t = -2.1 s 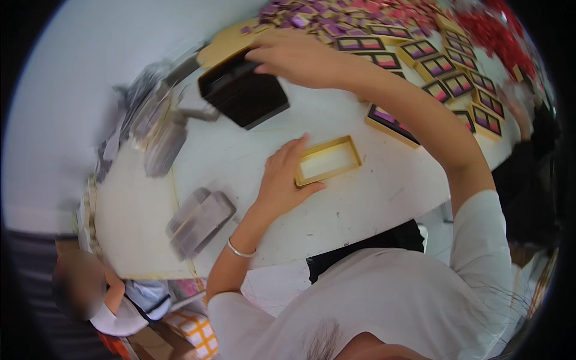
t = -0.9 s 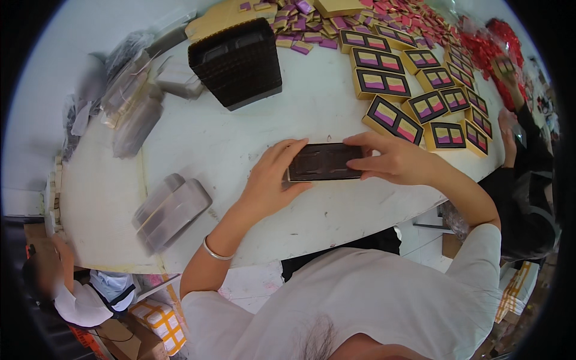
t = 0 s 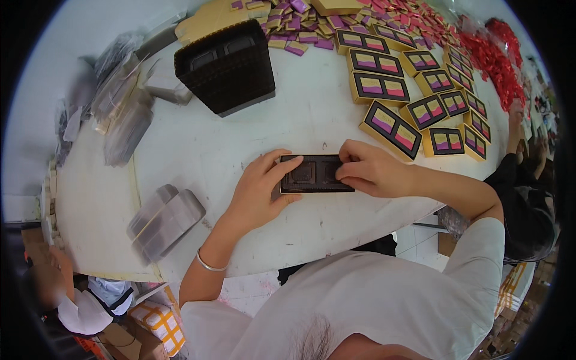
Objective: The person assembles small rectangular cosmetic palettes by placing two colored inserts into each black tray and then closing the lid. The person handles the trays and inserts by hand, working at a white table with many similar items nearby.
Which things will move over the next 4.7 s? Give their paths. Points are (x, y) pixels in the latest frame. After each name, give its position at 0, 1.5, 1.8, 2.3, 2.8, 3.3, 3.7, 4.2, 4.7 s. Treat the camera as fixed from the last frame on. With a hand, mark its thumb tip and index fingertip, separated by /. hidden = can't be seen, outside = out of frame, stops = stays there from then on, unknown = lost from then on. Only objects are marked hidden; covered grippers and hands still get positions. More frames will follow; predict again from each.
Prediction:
gold box base: (317, 175) (311, 169) (312, 173) (313, 172) (318, 165) (317, 166) (320, 168) (320, 167) (314, 146)
black plastic tray: (317, 174) (312, 167) (313, 170) (313, 169) (318, 163) (317, 164) (320, 166) (321, 164) (314, 143)
purple and gold square: hidden (295, 174) (296, 177) (296, 176) (302, 168) (302, 167) (305, 169) (304, 170) (298, 150)
pink and gold square: hidden hidden hidden (390, 15) (351, 145) (328, 153) (331, 160) (334, 158) (326, 135)
gold box with black tray: (337, 5) (337, 5) (337, 5) (337, 5) (337, 5) (337, 5) (337, 5) (328, 5) (390, 75)
left hand: (296, 201)/(298, 161) (299, 198)/(284, 157) (298, 201)/(286, 160) (299, 201)/(286, 160) (303, 193)/(291, 148) (305, 192)/(293, 146) (305, 195)/(295, 151) (304, 194)/(293, 150) (302, 173)/(284, 133)
right hand: (346, 186)/(343, 183) (363, 24)/(364, 17) (398, 26)/(400, 17) (395, 13)/(392, 13) (362, 141)/(348, 136) (342, 164)/(327, 151) (337, 163)/(338, 158) (334, 12)/outside (425, 92)/(399, 28)

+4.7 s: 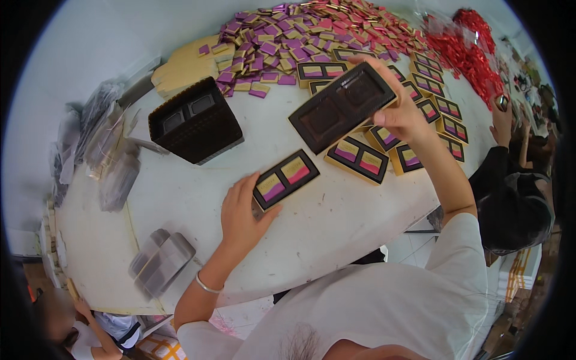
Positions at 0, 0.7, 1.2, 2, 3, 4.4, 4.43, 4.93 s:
gold box base: (285, 181) (283, 169) stops
black plastic tray: (285, 179) (283, 167) stops
purple and gold square: (271, 187) (270, 174) stops
pink and gold square: (295, 170) (295, 158) stops
gold box with black tray: (343, 107) (318, 213) (323, 210) (317, 202) (316, 202) (315, 204) (315, 204) (316, 209)
purple and gold square: hidden hidden hidden (303, 226) (305, 212) stops
pink and gold square: hidden hidden hidden hidden (366, 46) (328, 197) (327, 198) (329, 203)
left hand: (278, 207)/(256, 173) (315, 237)/(318, 205) (315, 238)/(310, 202) (309, 227)/(295, 196) (305, 231)/(305, 196) (306, 228)/(309, 194) (305, 228)/(309, 194) (302, 233)/(308, 199)
right hand: (373, 121)/(349, 55) (340, 227)/(338, 194) (278, 68)/(285, 57) (318, 238)/(308, 221) (364, 48)/(365, 41) (343, 204)/(335, 203) (342, 206)/(335, 203) (337, 203)/(334, 191)

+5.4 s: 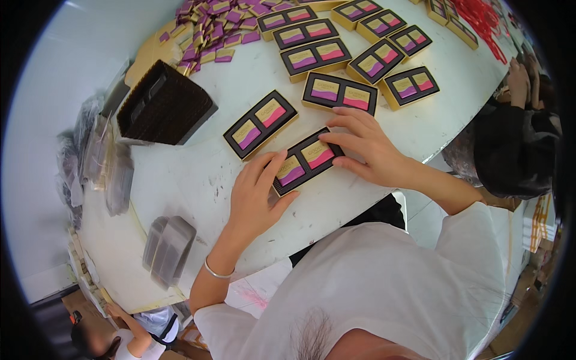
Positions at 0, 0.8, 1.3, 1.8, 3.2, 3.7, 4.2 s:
gold box base: (261, 126) (321, 76) (349, 57) stops
black plastic tray: (261, 124) (322, 74) (349, 54) stops
purple and gold square: (247, 135) (309, 78) (338, 58) stops
pink and gold square: (271, 112) (335, 70) (362, 50) stops
gold box with black tray: (304, 161) (357, 104) (382, 77) stops
purple and gold square: (289, 171) (344, 111) (376, 79) stops
pink and gold square: (317, 153) (368, 97) (396, 69) stops
gold box base: hidden hidden hidden hidden (153, 279) (248, 172) (262, 150)
gold box with two colored squares: (340, 94) (384, 62) (401, 42) stops
gold box with two colored squares: (410, 86) (410, 86) (447, 71) hidden (438, 51) stops
left hand: (294, 192)/(284, 155) (349, 118)/(323, 77) (357, 84)/(327, 54) (329, 90)/(321, 85) (149, 271)/(157, 277) (252, 197)/(243, 152) (263, 177)/(240, 136)
right hand: (338, 163)/(324, 137) (380, 112)/(369, 76) (450, 65)/(456, 44) (363, 30)/(353, 5) (294, 133)/(278, 116) (289, 135)/(272, 117) (178, 80)/(180, 73)

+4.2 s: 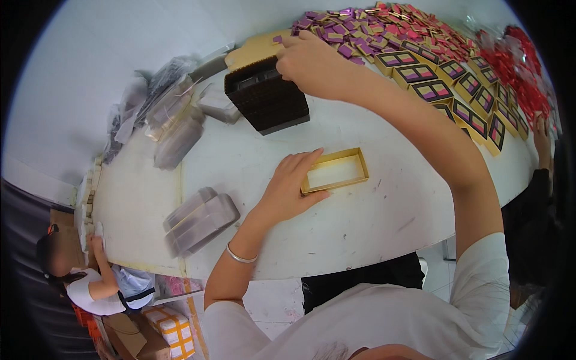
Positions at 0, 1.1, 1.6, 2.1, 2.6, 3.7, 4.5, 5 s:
gold box base: (334, 171) (339, 184) (341, 181) (344, 177) (344, 173) (339, 180) (335, 192) (346, 184)
black plastic tray: (256, 76) (336, 180) (339, 176) (341, 174) (340, 172) (340, 177) (336, 190) (348, 181)
purple and gold square: hidden hidden hidden (354, 65) (336, 165) (328, 176) (318, 192) (330, 184)
pink and gold square: hidden hidden hidden hidden hidden hidden (413, 24) (396, 159)
left hand: (324, 195)/(320, 151) (329, 204)/(328, 160) (331, 204)/(328, 162) (332, 201)/(327, 155) (336, 197)/(321, 149) (334, 198)/(323, 156) (321, 214)/(315, 171) (329, 205)/(328, 166)
right hand: (289, 78)/(292, 73) (377, 185)/(362, 178) (364, 169)/(361, 161) (355, 69)/(354, 64) (348, 168)/(338, 159) (330, 164)/(332, 160) (415, 28)/(416, 24) (396, 179)/(387, 157)

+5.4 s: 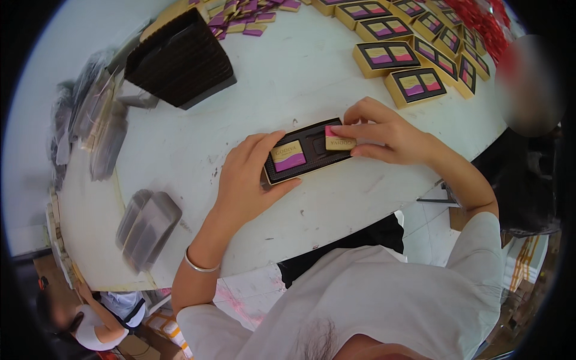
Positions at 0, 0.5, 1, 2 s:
purple and gold square: (288, 156) (301, 151) (298, 151) (293, 156)
pink and gold square: (340, 138) (337, 138) (337, 140) (324, 140)
right hand: (355, 159)/(336, 131) (332, 163)/(330, 130) (347, 146)/(341, 130) (333, 148)/(336, 129)

